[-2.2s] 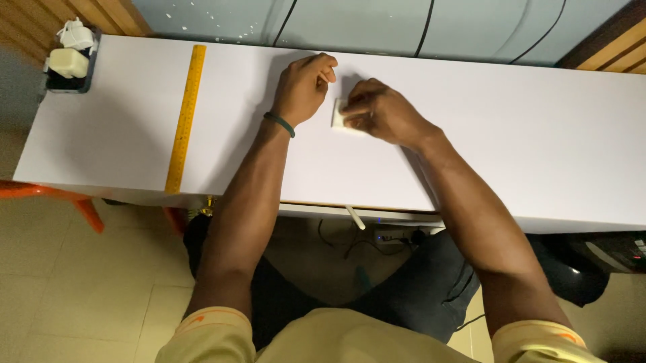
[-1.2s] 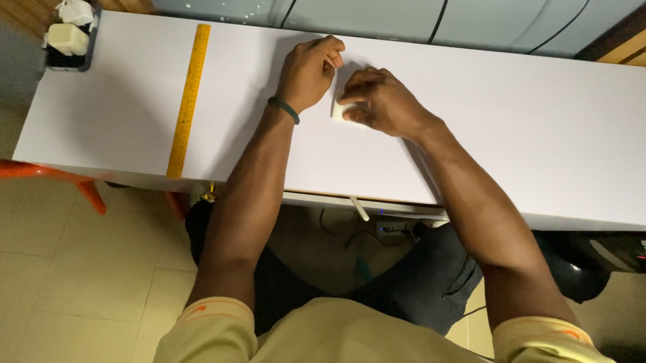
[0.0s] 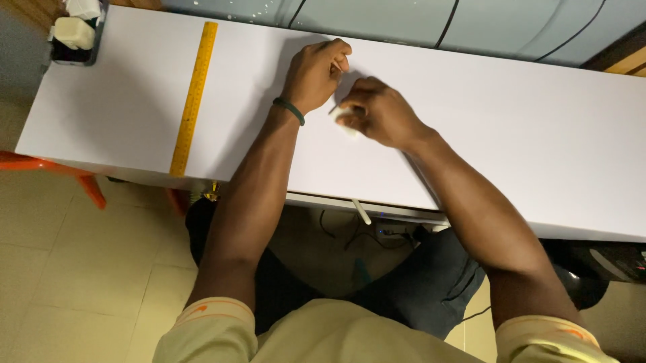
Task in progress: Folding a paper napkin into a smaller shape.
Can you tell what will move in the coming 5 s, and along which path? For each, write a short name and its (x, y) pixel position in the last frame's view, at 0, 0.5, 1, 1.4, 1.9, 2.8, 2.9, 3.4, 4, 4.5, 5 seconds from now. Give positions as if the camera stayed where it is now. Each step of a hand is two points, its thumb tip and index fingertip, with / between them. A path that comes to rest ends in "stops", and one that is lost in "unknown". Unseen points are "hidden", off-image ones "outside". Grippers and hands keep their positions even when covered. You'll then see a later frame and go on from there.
white folded paper napkin: (344, 118) (319, 126) (346, 76) (350, 69) (323, 105) (334, 56) (344, 44) (321, 43) (304, 45) (306, 43) (322, 78)
left hand: (336, 68)/(347, 56) (325, 56)/(334, 44) (299, 50)/(307, 9) (302, 54)/(312, 33) (299, 41)/(312, 31) (308, 50)/(317, 35) (306, 46)/(316, 33) (301, 46)/(317, 32) (278, 42)/(299, 39) (308, 40)/(297, 46) (317, 77)/(330, 69)
right hand: (338, 126)/(340, 111) (330, 152)/(319, 144) (342, 123)/(341, 93) (342, 105)/(349, 79) (329, 152)/(323, 132) (333, 86)/(327, 71) (340, 71)/(344, 59) (320, 69)/(326, 45) (325, 81)/(320, 67) (335, 73)/(338, 64) (335, 76)/(331, 60)

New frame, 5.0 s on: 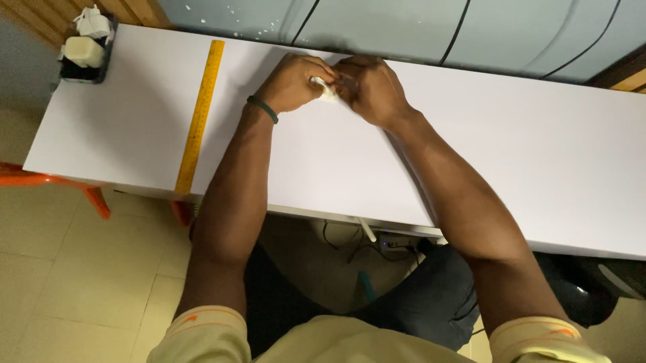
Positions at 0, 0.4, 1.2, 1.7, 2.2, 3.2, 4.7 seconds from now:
white folded paper napkin: (325, 90) (337, 84) (327, 94) hidden hidden (335, 166) (333, 91)
left hand: (321, 89)/(333, 81) (324, 80)/(323, 75) (317, 76)/(322, 72) (322, 76)/(326, 72) (323, 77)/(328, 71) (322, 76)/(327, 71) (321, 82)/(334, 66)
right hand: (337, 88)/(334, 73) (353, 82)/(343, 71) (338, 107)/(329, 104) (377, 75)/(375, 58) (355, 77)/(358, 74) (322, 164)/(321, 161) (338, 92)/(335, 90)

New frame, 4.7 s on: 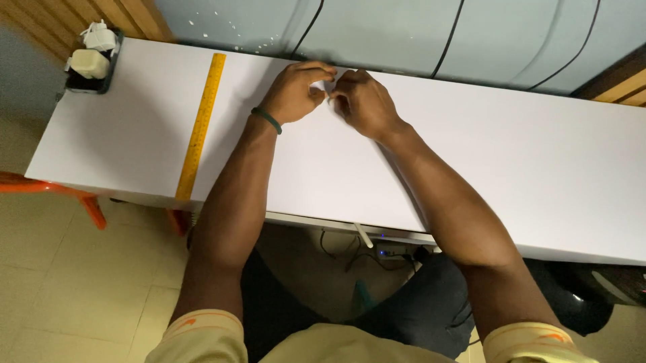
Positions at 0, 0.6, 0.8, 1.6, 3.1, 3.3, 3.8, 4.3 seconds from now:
white folded paper napkin: (332, 101) (331, 107) (332, 106) (334, 106) (338, 111) (344, 109) (356, 109) (387, 103)
left hand: (321, 93)/(333, 78) (318, 94)/(332, 77) (318, 91)/(331, 77) (320, 91)/(331, 78) (313, 89)/(331, 80) (322, 90)/(334, 83) (326, 95)/(337, 88) (373, 95)/(376, 97)
right hand: (337, 102)/(334, 100) (328, 112)/(322, 108) (327, 112)/(321, 107) (335, 107)/(321, 106) (344, 110)/(339, 107) (353, 110)/(345, 107) (369, 114)/(364, 111) (394, 102)/(385, 96)

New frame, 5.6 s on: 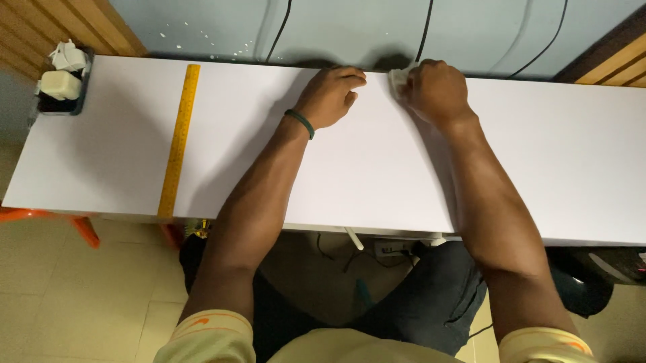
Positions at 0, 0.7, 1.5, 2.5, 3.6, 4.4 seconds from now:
white folded paper napkin: (400, 84) (374, 125) (409, 127) (363, 115) (343, 135) (336, 150)
left hand: (355, 94)/(364, 84) (356, 92)/(365, 85) (356, 97)/(365, 88) (353, 90)/(366, 84) (348, 91)/(359, 89) (337, 89)/(357, 87)
right hand: (402, 84)/(414, 89) (367, 116)/(379, 114) (406, 132)/(414, 125) (369, 122)/(368, 118) (348, 146)/(344, 143) (343, 155)/(337, 151)

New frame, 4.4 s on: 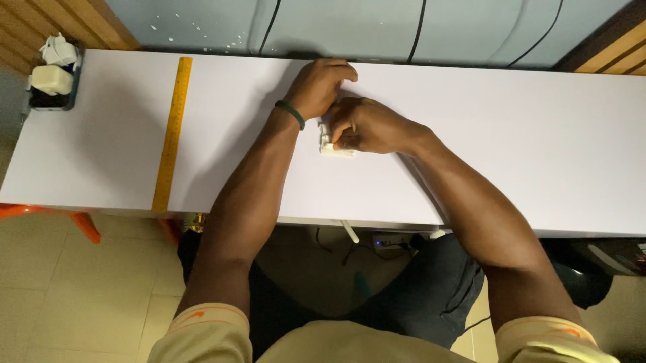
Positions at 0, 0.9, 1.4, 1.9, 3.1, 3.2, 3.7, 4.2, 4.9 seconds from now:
white folded paper napkin: (333, 142) (334, 122) (344, 104) (353, 104) (354, 117) (353, 117) (360, 106) (361, 130) (356, 129)
left hand: (334, 80)/(354, 79) (339, 82)/(353, 76) (329, 97)/(345, 89) (335, 112)/(354, 87) (341, 115)/(358, 96) (343, 114)/(356, 96) (342, 126)/(355, 100) (343, 153)/(355, 126) (346, 151)/(352, 125)
right hand: (341, 148)/(335, 143) (343, 126)/(338, 124) (358, 109)/(350, 106) (363, 128)/(349, 116) (362, 131)/(352, 117) (363, 129)/(353, 117) (357, 136)/(349, 126) (354, 157)/(351, 147) (356, 160)/(349, 145)

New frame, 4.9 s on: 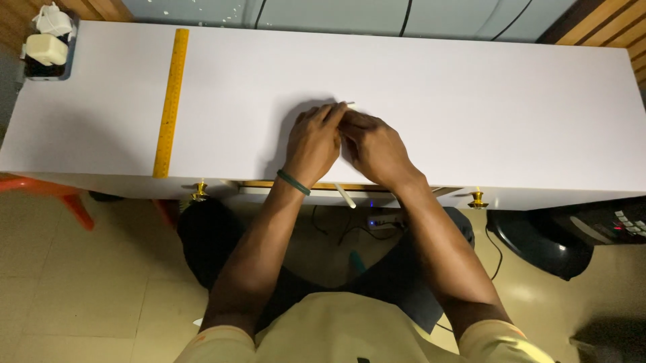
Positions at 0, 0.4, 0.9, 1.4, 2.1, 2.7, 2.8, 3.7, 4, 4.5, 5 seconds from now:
white folded paper napkin: (348, 108) (342, 123) (335, 145) (328, 161) (358, 167) (327, 166) (335, 160) (311, 89) (313, 79) (315, 114) (319, 129)
left hand: (336, 132)/(343, 103) (337, 136)/(340, 108) (334, 145)/(335, 117) (332, 161)/(332, 136) (356, 167)/(357, 141) (327, 156)/(330, 127) (330, 160)/(330, 124) (294, 124)/(311, 97) (299, 116)/(314, 88) (309, 135)/(316, 113) (312, 147)/(318, 123)
right hand: (348, 144)/(340, 127) (341, 144)/(338, 134) (342, 148)/(333, 140) (335, 164)/(329, 160) (367, 168)/(359, 164) (340, 176)/(335, 166) (344, 172)/(342, 163) (314, 126)/(309, 105) (313, 116)/(311, 95) (323, 150)/(319, 136) (331, 158)/(324, 148)

